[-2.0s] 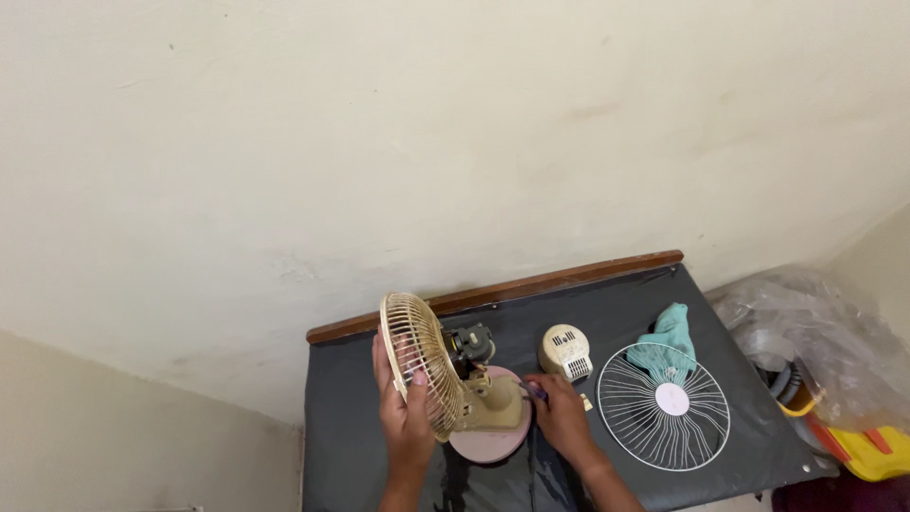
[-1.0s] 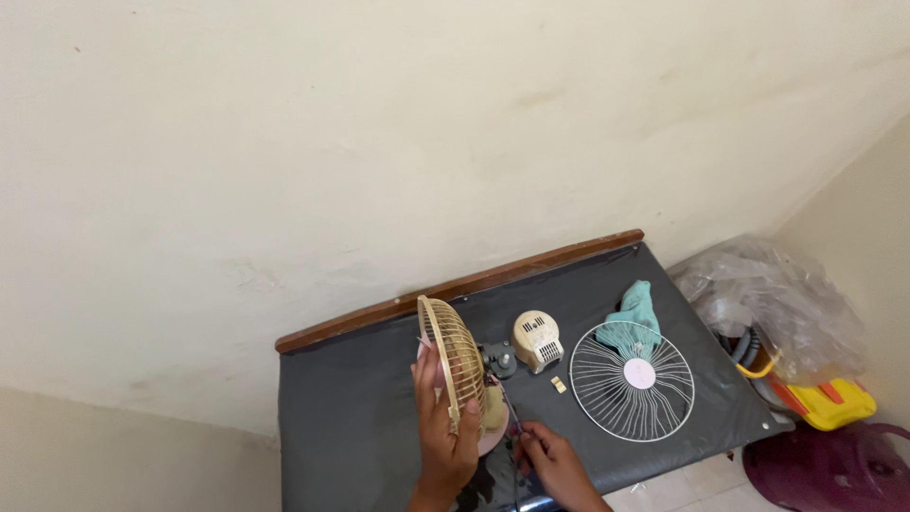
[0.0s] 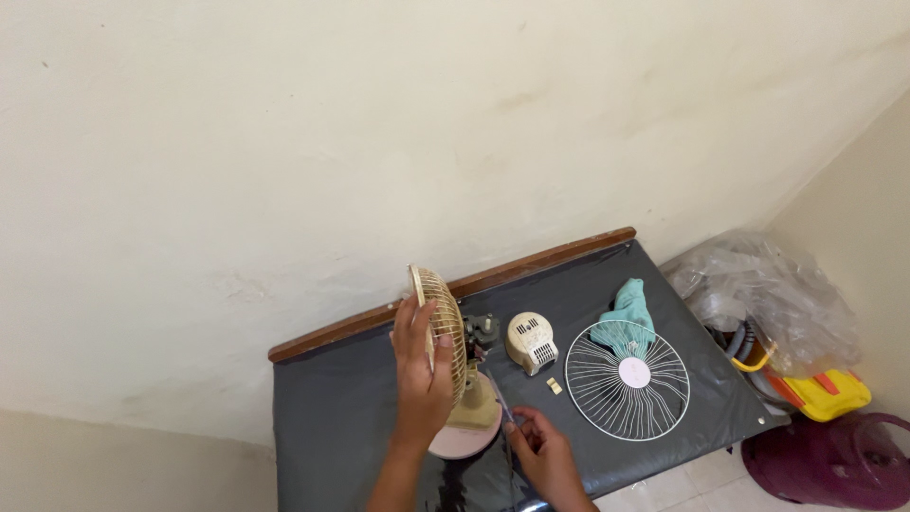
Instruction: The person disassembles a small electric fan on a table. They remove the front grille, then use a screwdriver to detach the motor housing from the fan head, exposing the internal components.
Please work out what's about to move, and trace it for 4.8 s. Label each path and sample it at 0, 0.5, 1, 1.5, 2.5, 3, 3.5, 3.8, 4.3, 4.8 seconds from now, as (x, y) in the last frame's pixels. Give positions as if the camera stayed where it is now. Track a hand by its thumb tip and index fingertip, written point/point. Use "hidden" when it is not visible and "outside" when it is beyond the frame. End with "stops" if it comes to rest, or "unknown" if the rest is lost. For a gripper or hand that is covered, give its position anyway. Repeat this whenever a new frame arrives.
small beige and pink electric fan: (455, 361) (444, 353) (435, 345) (442, 341) (443, 340) (451, 339) (444, 341) (432, 352) (414, 359) (408, 362)
purple-handled screwdriver: (508, 415) (502, 404) (496, 389) (499, 385) (500, 383) (503, 382) (506, 386) (501, 383) (483, 381) (459, 398)
left hand: (446, 335)/(434, 302) (424, 313)/(407, 286) (423, 324)/(387, 277) (428, 317)/(395, 280) (457, 339)/(403, 284) (467, 343)/(416, 288) (444, 340)/(402, 290) (415, 346)/(387, 282) (373, 340)/(364, 292) (349, 342)/(354, 316)
right hand: (509, 431)/(512, 418) (503, 415)/(505, 404) (500, 398)/(503, 385) (502, 394)/(505, 381) (515, 383)/(503, 406) (510, 387)/(509, 384) (511, 394)/(514, 388) (507, 400)/(503, 381) (456, 399)/(458, 373) (426, 409)/(430, 385)

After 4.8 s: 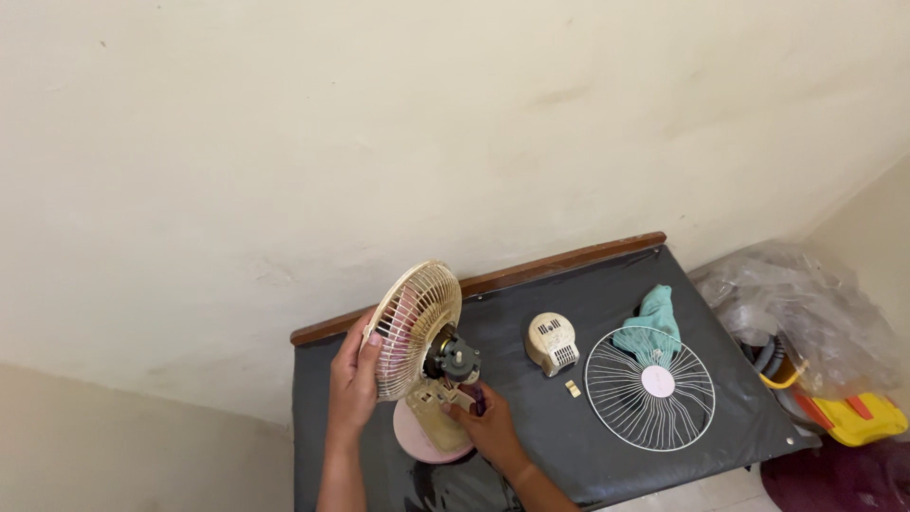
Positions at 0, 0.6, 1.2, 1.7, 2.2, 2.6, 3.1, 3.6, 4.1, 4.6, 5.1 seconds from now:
small beige and pink electric fan: (431, 358) (416, 352) (439, 351) (434, 357) (447, 360) (453, 360) (480, 358) (479, 376) (483, 377) (485, 361) (488, 356)
purple-handled screwdriver: (478, 398) (468, 385) (494, 381) (498, 385) (521, 385) (520, 382) (529, 374) (525, 372) (524, 355) (526, 356) (524, 341)
left hand: (376, 335)/(381, 310) (349, 333)/(365, 328) (380, 335)/(396, 332) (367, 338)/(383, 335) (381, 336)/(394, 337) (395, 338)/(407, 340) (453, 342)/(459, 318) (476, 361)/(473, 323) (485, 365)/(476, 319) (478, 503)/(465, 438) (462, 462)/(480, 433)
right hand: (444, 407)/(449, 383) (441, 397)/(442, 367) (459, 393)/(467, 369) (463, 397)/(470, 366) (497, 396)/(500, 374) (480, 406)/(501, 364) (498, 375)/(516, 342) (498, 377)/(507, 348) (503, 361)/(500, 340) (506, 356)/(503, 331) (507, 350)/(498, 347)

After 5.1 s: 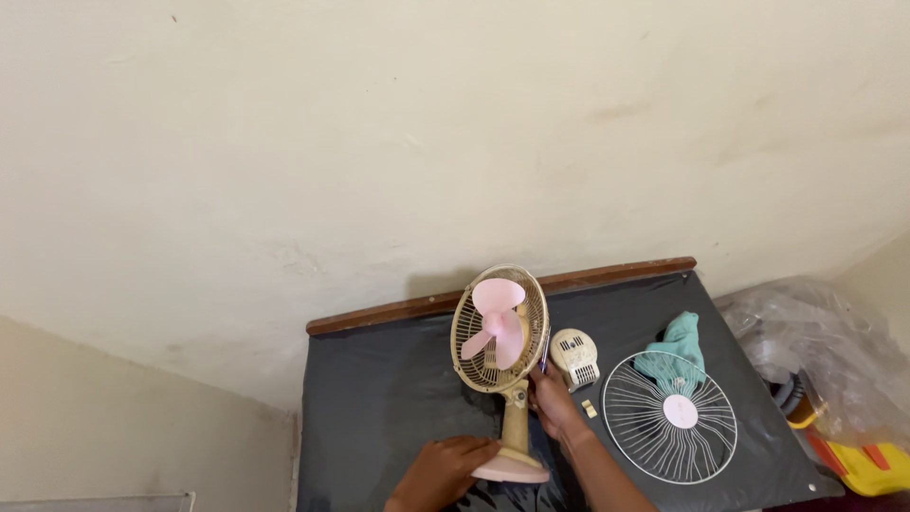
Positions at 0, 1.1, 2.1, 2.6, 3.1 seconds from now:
small beige and pink electric fan: (508, 367) (511, 368) (538, 377) stops
purple-handled screwdriver: (545, 356) (567, 372) (640, 422) (611, 416) (616, 427)
left hand: (475, 474)/(496, 446) (525, 450)/(523, 431) (534, 374)/(534, 370) (531, 372)/(530, 371) (535, 367)/(532, 360)
right hand: (527, 362)/(517, 358) (550, 378)/(541, 364) (625, 411)/(624, 386) (614, 430)/(614, 393) (606, 441)/(634, 433)

